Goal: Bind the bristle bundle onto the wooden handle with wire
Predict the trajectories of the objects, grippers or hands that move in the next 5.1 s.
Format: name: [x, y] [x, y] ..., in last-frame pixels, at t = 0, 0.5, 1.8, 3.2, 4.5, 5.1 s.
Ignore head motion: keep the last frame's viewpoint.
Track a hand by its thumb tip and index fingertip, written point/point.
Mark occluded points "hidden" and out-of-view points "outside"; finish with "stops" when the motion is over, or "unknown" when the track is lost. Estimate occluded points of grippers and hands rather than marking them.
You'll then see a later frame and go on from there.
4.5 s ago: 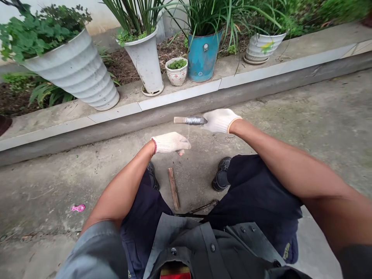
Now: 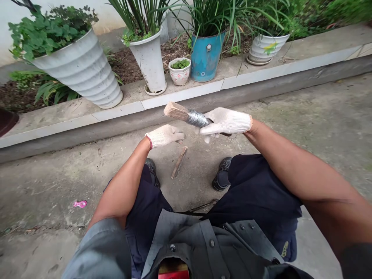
wooden stick with thick silver wire coil: [199, 120] hidden [192, 125] [195, 140] [202, 175] [202, 175]
flat wooden stick: [179, 162] [179, 162] [179, 162] [183, 182] [207, 165] [201, 165]
left hand: [184, 137]/[181, 143] [187, 139]/[181, 145] [182, 139]/[177, 146] [175, 184]/[176, 181] [188, 157]/[183, 160] [171, 149]/[172, 142]

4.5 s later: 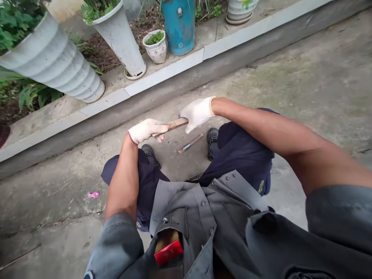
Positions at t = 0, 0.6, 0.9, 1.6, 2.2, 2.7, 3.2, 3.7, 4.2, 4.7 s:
flat wooden stick: [173, 126] [167, 124] [164, 128] [198, 116] [178, 117] [184, 93] [173, 75] [185, 95] [181, 77] [182, 96]
left hand: [170, 130]/[168, 135] [157, 128]/[157, 123] [175, 131]/[177, 125] [176, 134]/[177, 136] [178, 130]/[178, 132] [168, 112]/[166, 118] [177, 105]/[178, 112] [171, 108]/[170, 114] [179, 110]/[181, 115] [167, 105]/[166, 113]
right hand: [185, 128]/[184, 120] [177, 131]/[181, 124] [176, 128]/[181, 123] [193, 118]/[190, 118] [182, 119]/[177, 117] [185, 99]/[186, 100] [177, 92]/[180, 91] [190, 106]/[189, 108] [183, 92]/[181, 89] [191, 106]/[189, 108]

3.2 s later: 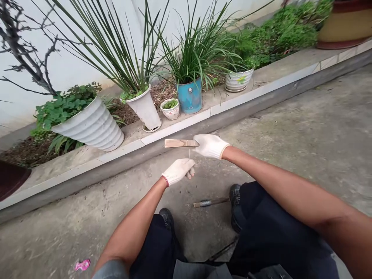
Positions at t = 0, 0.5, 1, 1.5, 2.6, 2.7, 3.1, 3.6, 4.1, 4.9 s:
flat wooden stick: [194, 143] [205, 159] [202, 146] [204, 162] [199, 159] [198, 154] [207, 150] [199, 154] [209, 141] [202, 143]
left hand: [196, 162]/[197, 169] [189, 164]/[187, 170] [198, 168]/[200, 172] [186, 162]/[183, 169] [193, 162]/[193, 169] [194, 160]/[194, 170] [193, 171]/[190, 179] [198, 168]/[199, 174] [191, 165]/[192, 170] [195, 166]/[195, 172]
right hand: [195, 148]/[197, 146] [208, 161]/[207, 162] [201, 148]/[198, 145] [210, 162]/[207, 164] [201, 168]/[202, 165] [195, 163]/[200, 160] [209, 150]/[210, 151] [196, 161]/[200, 159] [206, 142]/[205, 142] [199, 146]/[200, 145]

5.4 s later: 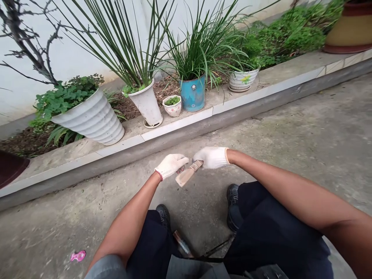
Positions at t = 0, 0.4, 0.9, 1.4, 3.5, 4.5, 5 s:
wooden stick with thick silver wire coil: [184, 247] [184, 247] [184, 247] [184, 247] [184, 247] [187, 236] [203, 204]
flat wooden stick: [201, 162] [205, 144] [204, 164] [207, 143] [203, 164] [205, 158] [203, 150]
left hand: [189, 160]/[186, 166] [196, 167]/[196, 173] [185, 163]/[183, 167] [195, 169]/[195, 174] [196, 165]/[196, 171] [193, 217]/[188, 220] [197, 196]/[194, 203]
right hand: [204, 166]/[201, 167] [202, 147]/[203, 146] [211, 167]/[208, 168] [203, 147]/[205, 146] [209, 167]/[207, 165] [210, 164]/[209, 162] [206, 158]/[206, 156]

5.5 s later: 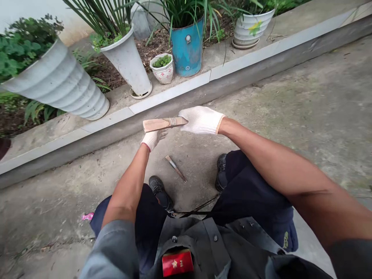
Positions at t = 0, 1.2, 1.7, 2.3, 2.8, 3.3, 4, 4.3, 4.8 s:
flat wooden stick: [183, 120] [191, 114] [190, 142] [200, 125] [192, 118] [197, 136] [202, 120] [193, 146] [195, 109]
right hand: [182, 128]/[184, 124] [189, 122]/[189, 118] [195, 143]/[193, 142] [198, 130]/[198, 130] [192, 123]/[192, 122] [200, 139]/[197, 140] [199, 125]/[198, 125] [200, 150]/[196, 150] [192, 115]/[193, 112]

